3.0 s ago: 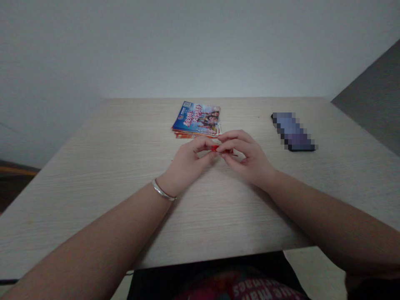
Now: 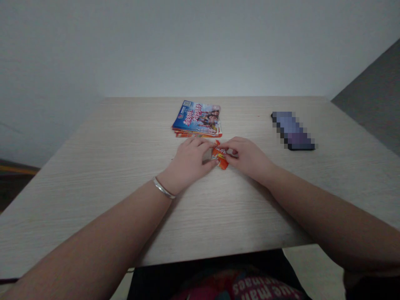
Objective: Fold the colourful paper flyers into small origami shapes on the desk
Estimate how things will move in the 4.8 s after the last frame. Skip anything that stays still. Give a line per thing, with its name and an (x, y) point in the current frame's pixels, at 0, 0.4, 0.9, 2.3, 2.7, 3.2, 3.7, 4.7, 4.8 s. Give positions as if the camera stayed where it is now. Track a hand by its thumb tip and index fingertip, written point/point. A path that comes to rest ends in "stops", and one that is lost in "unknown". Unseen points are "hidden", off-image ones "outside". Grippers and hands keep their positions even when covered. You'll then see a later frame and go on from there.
left hand: (218, 161)/(217, 146) (216, 158)/(217, 145) (216, 159)/(218, 145) (221, 160)/(221, 147) (222, 163)/(218, 159) (220, 160)/(222, 159) (217, 166)/(221, 165) (217, 161)/(212, 154) (217, 161)/(212, 156)
right hand: (224, 156)/(216, 150) (220, 160)/(217, 147) (217, 166)/(219, 147) (224, 148)/(223, 147) (224, 152)/(224, 142) (223, 147)/(227, 138) (234, 140)/(234, 139) (229, 155)/(221, 158) (231, 155)/(221, 156)

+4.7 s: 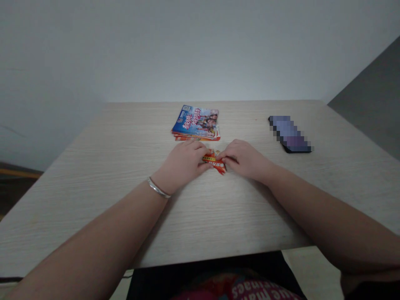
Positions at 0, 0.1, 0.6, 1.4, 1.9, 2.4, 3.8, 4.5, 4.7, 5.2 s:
left hand: (212, 165)/(208, 158) (212, 165)/(207, 159) (212, 164)/(212, 161) (208, 157)/(205, 156) (211, 163)/(205, 154) (210, 168)/(206, 155) (214, 157)/(221, 159) (209, 161)/(211, 160) (210, 166)/(212, 163) (213, 172)/(211, 164)
right hand: (224, 159)/(216, 161) (225, 159)/(216, 160) (222, 158)/(219, 160) (212, 156)/(214, 154) (218, 155)/(218, 152) (218, 161)/(219, 154) (218, 154)/(212, 149) (218, 159)/(216, 160) (223, 161)/(219, 162) (227, 167)/(219, 163)

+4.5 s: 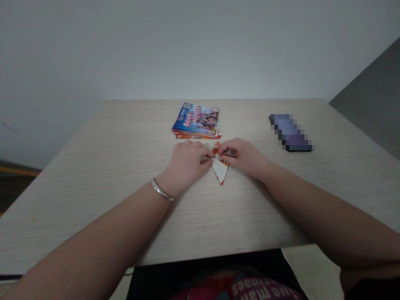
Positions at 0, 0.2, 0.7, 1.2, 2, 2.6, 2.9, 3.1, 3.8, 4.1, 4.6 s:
folded red and orange paper flyer: (219, 163) (219, 163) (220, 163) (220, 163) (217, 160) (216, 159) (218, 158) (219, 159) (220, 155) stops
left hand: (211, 160)/(212, 158) (212, 164)/(214, 162) (215, 171)/(213, 163) (214, 159)/(210, 163) (210, 157)/(205, 154) (221, 164)/(211, 157) (217, 167)/(213, 154) (216, 166)/(218, 155) (216, 165)/(220, 153) (214, 164)/(219, 160) (216, 180)/(218, 158)
right hand: (220, 158)/(218, 158) (225, 159)/(221, 161) (230, 166)/(221, 161) (227, 157)/(227, 162) (218, 154)/(224, 155) (218, 156)/(212, 143) (221, 153)/(217, 144) (226, 151)/(221, 148) (224, 158)/(224, 152) (223, 162)/(222, 155) (229, 168)/(221, 158)

